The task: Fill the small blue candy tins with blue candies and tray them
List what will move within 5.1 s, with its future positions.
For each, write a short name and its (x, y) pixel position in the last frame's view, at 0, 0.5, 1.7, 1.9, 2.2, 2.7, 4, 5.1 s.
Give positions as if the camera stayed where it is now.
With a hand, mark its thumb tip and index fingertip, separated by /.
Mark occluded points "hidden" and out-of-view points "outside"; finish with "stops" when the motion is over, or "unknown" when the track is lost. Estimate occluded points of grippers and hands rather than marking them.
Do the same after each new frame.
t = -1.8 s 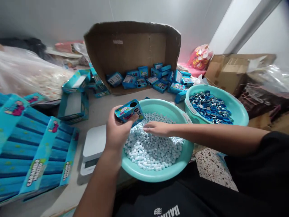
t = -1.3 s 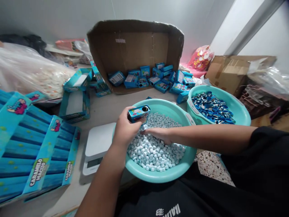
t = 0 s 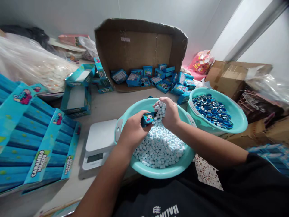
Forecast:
small blue candy tin: (149, 119) (149, 121) (152, 118) (148, 117) (146, 118) (140, 113) (143, 114) (148, 120)
handful of pale blue candies: hidden hidden hidden hidden hidden hidden (161, 119) (158, 111)
left hand: (150, 124)/(151, 114) (152, 126)/(153, 115) (154, 124)/(152, 114) (151, 121)/(150, 112) (150, 122)/(149, 112) (147, 118)/(141, 109) (146, 119)/(142, 111) (151, 127)/(152, 117)
right hand: (161, 98)/(161, 100) (158, 98)/(156, 101) (159, 101)/(153, 104) (152, 114)/(151, 110) (153, 111)/(153, 113) (152, 109)/(150, 116) (153, 105)/(156, 112) (155, 94)/(156, 103)

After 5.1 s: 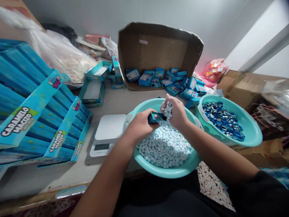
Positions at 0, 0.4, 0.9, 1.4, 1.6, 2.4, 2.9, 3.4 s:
left hand: (159, 125)/(161, 116) (160, 125)/(161, 116) (162, 125)/(161, 112) (161, 126)/(163, 115) (160, 124)/(160, 115) (161, 119)/(155, 110) (159, 119)/(153, 110) (160, 123)/(156, 112)
right hand: (167, 94)/(167, 102) (169, 94)/(168, 103) (173, 94)/(170, 106) (176, 93)/(170, 105) (179, 91)/(170, 103) (168, 102)/(164, 102) (162, 108)/(160, 109) (162, 108)/(161, 110)

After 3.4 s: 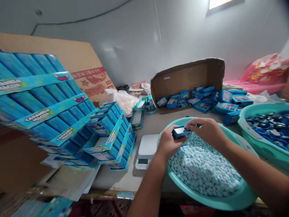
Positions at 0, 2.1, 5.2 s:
small blue candy tin: (181, 133) (148, 138) (148, 138)
small blue candy tin: hidden (201, 125) (172, 127)
left hand: (188, 139)/(182, 129) (202, 135)/(187, 117) (179, 131)/(169, 124)

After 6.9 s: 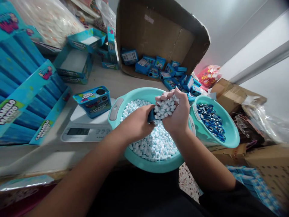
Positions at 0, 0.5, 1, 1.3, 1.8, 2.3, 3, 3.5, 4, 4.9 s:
small blue candy tin: (152, 116) (151, 113) (151, 113) (152, 115) (152, 116) (150, 112) (151, 113) (146, 106) (149, 108) (150, 115)
handful of pale blue candies: (165, 108) (163, 109) (164, 110) (163, 114) hidden hidden hidden hidden hidden hidden
left hand: (153, 123)/(162, 114) (154, 122)/(160, 107) (156, 123)/(162, 108) (155, 123)/(159, 109) (157, 125)/(157, 115) (156, 122)/(156, 109) (157, 123)/(156, 111) (151, 111)/(146, 97) (154, 116)/(152, 101) (154, 123)/(155, 114)
right hand: (176, 88)/(172, 97) (175, 83)/(168, 95) (181, 81)/(170, 92) (181, 80)/(164, 88) (178, 84)/(158, 97) (161, 107)/(158, 110) (154, 107)/(154, 107) (149, 138)/(150, 123) unknown

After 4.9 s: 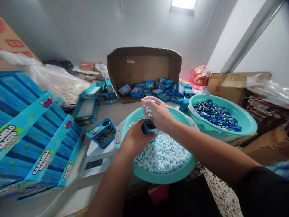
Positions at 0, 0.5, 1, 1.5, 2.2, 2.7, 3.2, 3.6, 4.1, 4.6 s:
small blue candy tin: (149, 128) (149, 128) (149, 128) (149, 128) (150, 128) (150, 128) (150, 128) (144, 124) (143, 127) (148, 124)
handful of pale blue candies: (148, 111) (150, 115) (151, 115) (151, 111) (152, 116) (154, 120) hidden hidden hidden hidden
left hand: (154, 134)/(153, 126) (155, 134)/(153, 127) (156, 134)/(154, 127) (156, 135)/(154, 125) (155, 135)/(154, 129) (155, 135)/(154, 129) (156, 134)/(153, 125) (154, 128)/(148, 118) (152, 128)/(149, 120) (154, 128)/(147, 116)
right hand: (141, 100)/(144, 101) (141, 103)/(147, 104) (145, 105)/(149, 105) (147, 101)/(150, 105) (147, 98)/(154, 112) (146, 97)/(155, 112) (149, 96)/(138, 124) (146, 112)/(154, 120) (140, 119)/(150, 127) (144, 109)/(146, 114)

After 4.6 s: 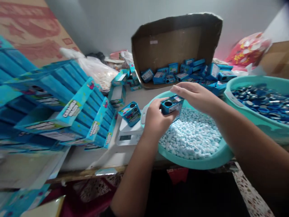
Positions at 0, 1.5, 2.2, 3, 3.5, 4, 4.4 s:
small blue candy tin: (172, 107) (179, 109) (181, 109) (181, 110) stops
left hand: (178, 112)/(171, 100) (143, 102)/(138, 99) (139, 106)/(134, 103) (136, 104)/(134, 100) (131, 105)/(138, 103) (184, 146)/(179, 144) (178, 136)/(180, 136)
right hand: (170, 90)/(170, 97) (174, 107)/(179, 102) (175, 107)/(180, 102) (177, 108)/(181, 103) unknown

